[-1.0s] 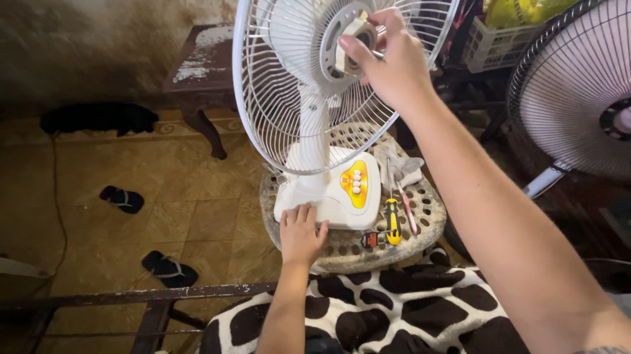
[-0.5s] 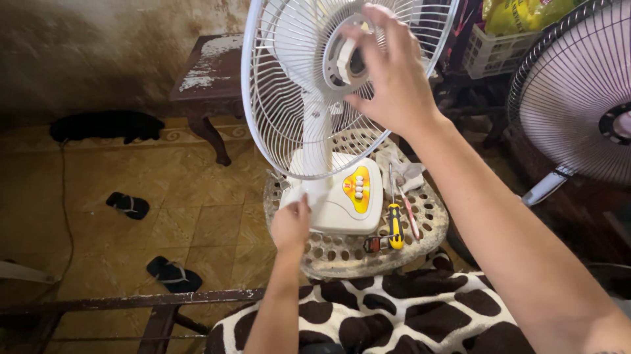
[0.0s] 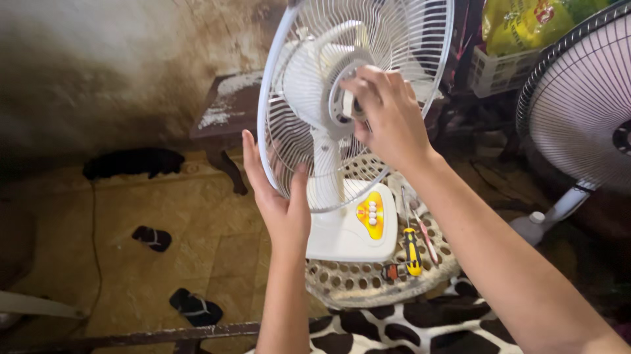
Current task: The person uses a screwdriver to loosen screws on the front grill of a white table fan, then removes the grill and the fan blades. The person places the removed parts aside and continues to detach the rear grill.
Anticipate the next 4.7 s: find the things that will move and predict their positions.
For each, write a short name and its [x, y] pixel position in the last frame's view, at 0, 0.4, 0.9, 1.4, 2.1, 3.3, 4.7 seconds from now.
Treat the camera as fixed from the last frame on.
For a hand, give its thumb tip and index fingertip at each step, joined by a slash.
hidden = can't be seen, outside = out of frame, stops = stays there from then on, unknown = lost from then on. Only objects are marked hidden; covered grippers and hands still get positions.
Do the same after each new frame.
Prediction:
cream plastic lock nut: [355, 100] [361, 93] [360, 96] [501, 207] outside hidden outside
white wire rear fan grill: [347, 93] [349, 89] [352, 92] [351, 93] [363, 117] [351, 97] outside
left hand: [302, 171]/[248, 139] [286, 182]/[268, 135] [289, 182]/[271, 136] [325, 212]/[289, 187] outside [296, 169]/[275, 144] [528, 306]/[534, 291]
right hand: [361, 121]/[347, 86] [340, 110]/[369, 64] [362, 119]/[346, 104] [527, 206]/[512, 194] outside [412, 141]/[448, 107] outside

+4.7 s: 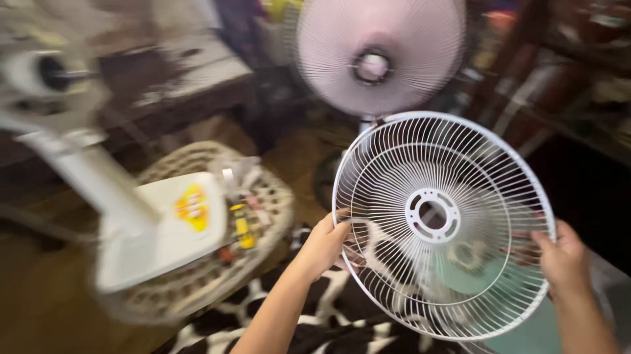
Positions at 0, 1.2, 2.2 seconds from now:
white wire rear fan grill: [439, 222] [501, 275] hidden
left hand: [345, 228]/[351, 215] [276, 220]/[270, 202] [73, 260]/[58, 241]
right hand: [535, 231]/[533, 220] [382, 244]/[382, 213] [147, 187]/[155, 173]

